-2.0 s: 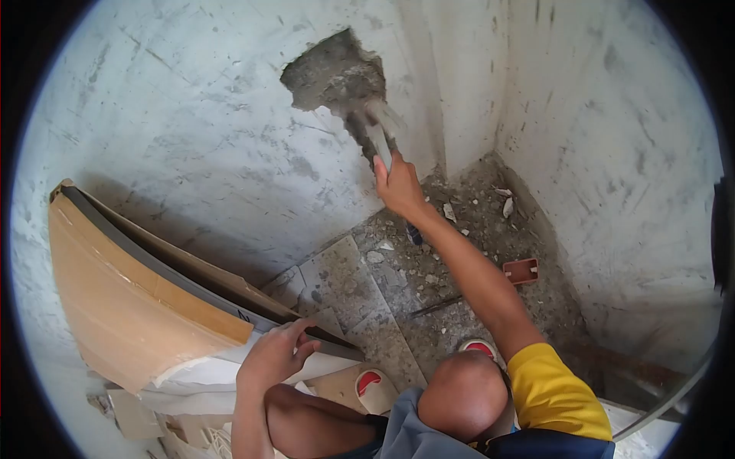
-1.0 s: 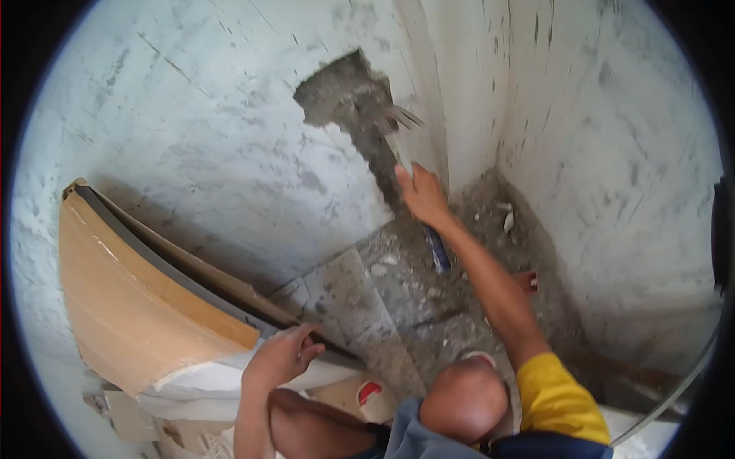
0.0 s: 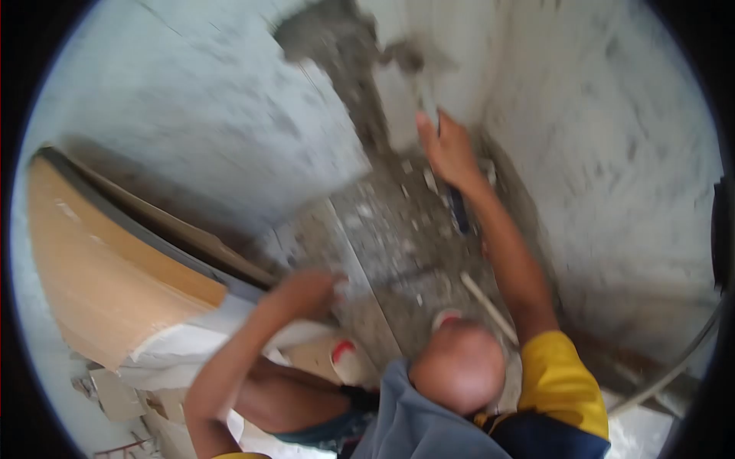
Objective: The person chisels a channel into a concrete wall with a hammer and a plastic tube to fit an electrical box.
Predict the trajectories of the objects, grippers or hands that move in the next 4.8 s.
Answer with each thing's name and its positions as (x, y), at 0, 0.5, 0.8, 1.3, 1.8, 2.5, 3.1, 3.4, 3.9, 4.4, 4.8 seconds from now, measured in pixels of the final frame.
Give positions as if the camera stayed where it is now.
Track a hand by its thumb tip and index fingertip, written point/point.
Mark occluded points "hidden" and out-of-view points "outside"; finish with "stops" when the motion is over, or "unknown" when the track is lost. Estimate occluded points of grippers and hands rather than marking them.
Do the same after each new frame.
claw hammer: (427, 109) (532, 231) (532, 221) (533, 201) (532, 178) (433, 77) (360, 12) (354, 57) (362, 66) (489, 39) (469, 77)
white plastic tube with a nail: (488, 306) (488, 306) (472, 295) (475, 254) (427, 187) (279, 95) (274, 93) (273, 97) (271, 105) (354, 121) (387, 148)
left hand: (337, 296)/(340, 282) (457, 287)/(444, 293) (481, 292)/(474, 290) (489, 258)/(481, 243) (433, 230)/(427, 220) (320, 135)/(322, 124) (323, 130)/(321, 118) (319, 128)/(322, 118) (323, 130)/(323, 119) (382, 175)/(378, 151) (402, 202)/(396, 176)
right hand: (416, 117)/(427, 124) (515, 233)/(517, 240) (503, 241)/(516, 221) (486, 221)/(495, 217) (537, 188)/(522, 191) (424, 108)/(428, 114) (356, 33)/(380, 74) (340, 73)/(376, 87) (364, 75)/(395, 88) (437, 31)/(447, 36) (407, 93)/(428, 79)

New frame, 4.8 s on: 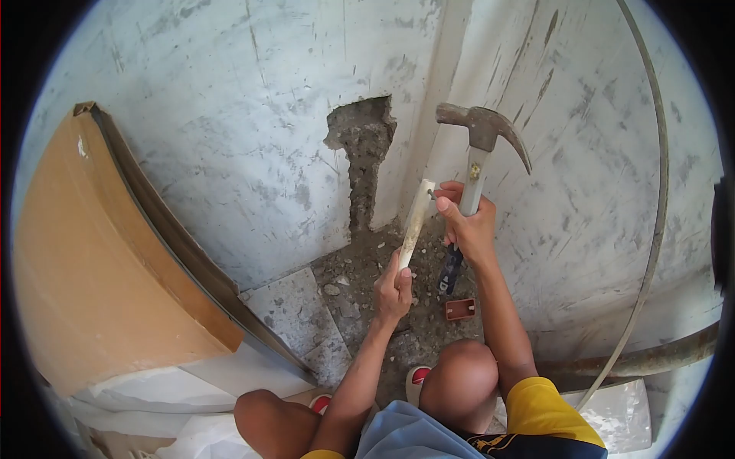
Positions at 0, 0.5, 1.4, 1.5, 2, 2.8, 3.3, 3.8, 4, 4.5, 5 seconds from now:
claw hammer: (472, 189) (470, 174) (450, 172) (482, 174) (511, 140) (439, 135) (442, 141) (422, 166) (440, 174) (447, 152) (431, 144)
white plastic tube with a nail: (413, 229) (400, 200) (384, 165) (385, 165) (377, 149) (370, 149) (369, 149) (369, 201) (379, 202) (366, 162) (363, 155)
left hand: (407, 268)/(399, 250) (399, 242)/(387, 227) (381, 203)/(373, 186) (382, 202)/(374, 188) (370, 185)/(366, 176) (364, 179)/(361, 171) (366, 188)/(364, 185) (363, 236)/(357, 222) (372, 239)/(364, 222) (365, 201)/(355, 185) (363, 193)/(354, 177)
right hand: (440, 197)/(442, 185) (459, 188)/(460, 192) (443, 186)/(445, 186) (462, 185)/(457, 184) (487, 154)/(473, 158) (435, 141)/(448, 155) (436, 152)/(445, 168) (418, 177)/(431, 189) (439, 183)/(438, 207) (438, 169)/(441, 181) (425, 155)/(436, 169)

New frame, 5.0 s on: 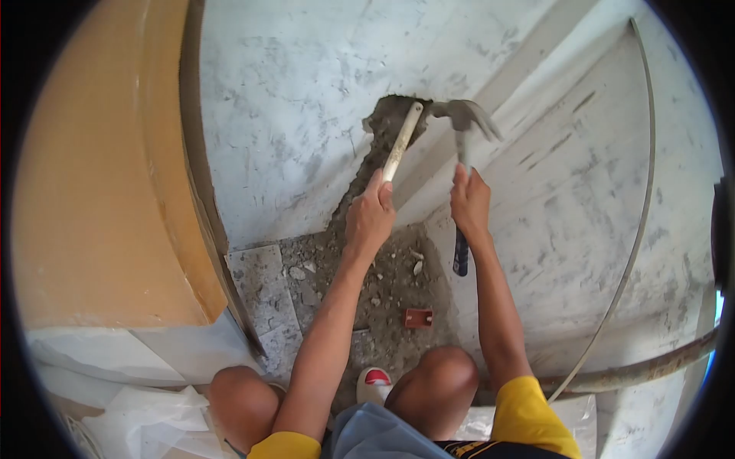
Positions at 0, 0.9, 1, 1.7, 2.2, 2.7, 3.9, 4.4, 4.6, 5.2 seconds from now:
claw hammer: (463, 158) (538, 221) (503, 222) (472, 195) (441, 263) (412, 278) (441, 301) (432, 322) (418, 331) (419, 318)
white plastic tube with a nail: (400, 147) (397, 159) (395, 160) (398, 186) (391, 290) (380, 203) (421, 331) (421, 346) (424, 325) (421, 337)
dark steel chisel: (361, 329) (361, 329) (361, 329) (361, 329) (361, 329) (361, 329) (361, 329) (361, 329) (355, 319) (430, 158)
left hand: (389, 182)/(381, 165) (380, 196)/(373, 177) (380, 194)/(372, 176) (390, 226)/(385, 217) (370, 314)/(367, 300) (361, 232)/(357, 213) (344, 322)/(343, 314) (364, 338)/(354, 329) (362, 331)/(360, 321) (410, 154)/(435, 156)
right hand: (457, 167)/(457, 181) (522, 222)/(496, 216) (476, 215)/(465, 210) (460, 200)/(449, 214) (423, 264)/(426, 270) (416, 281)/(401, 288) (424, 304)/(432, 306) (425, 324)/(427, 326) (413, 334)/(414, 336) (414, 326)/(416, 326)

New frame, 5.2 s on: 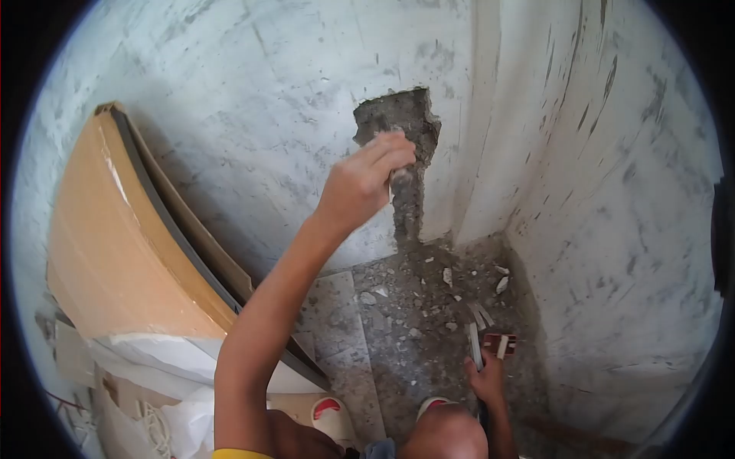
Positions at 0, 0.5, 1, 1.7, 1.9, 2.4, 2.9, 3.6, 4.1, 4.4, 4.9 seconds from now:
claw hammer: (477, 350) (520, 307) hidden (522, 202) (516, 296) (470, 396) (491, 376) (517, 301) (557, 335) (570, 290) (556, 265)
dark steel chisel: (399, 161) (379, 98) (376, 103) (401, 103) (435, 165) (440, 213) (417, 168) (439, 125) (430, 112) (428, 110) (422, 108)
left hand: (381, 164)/(409, 156) (374, 108)/(376, 89) (371, 112)/(369, 96) (420, 121)/(420, 114) (436, 184)/(431, 173) (425, 220)/(441, 206) (405, 168)/(424, 163) (434, 124)/(445, 117) (423, 105)/(431, 100) (423, 104)/(430, 101) (418, 105)/(424, 100)
right hand: (468, 360)/(473, 359) (497, 319)/(500, 322) outside/(329, 360) (492, 224)/(499, 221) (481, 287)/(486, 283) (485, 365)/(489, 365) (481, 379)/(484, 380) (503, 309)/(504, 308) (495, 291)/(498, 268) (524, 272)/(513, 278) (495, 248)/(497, 235)

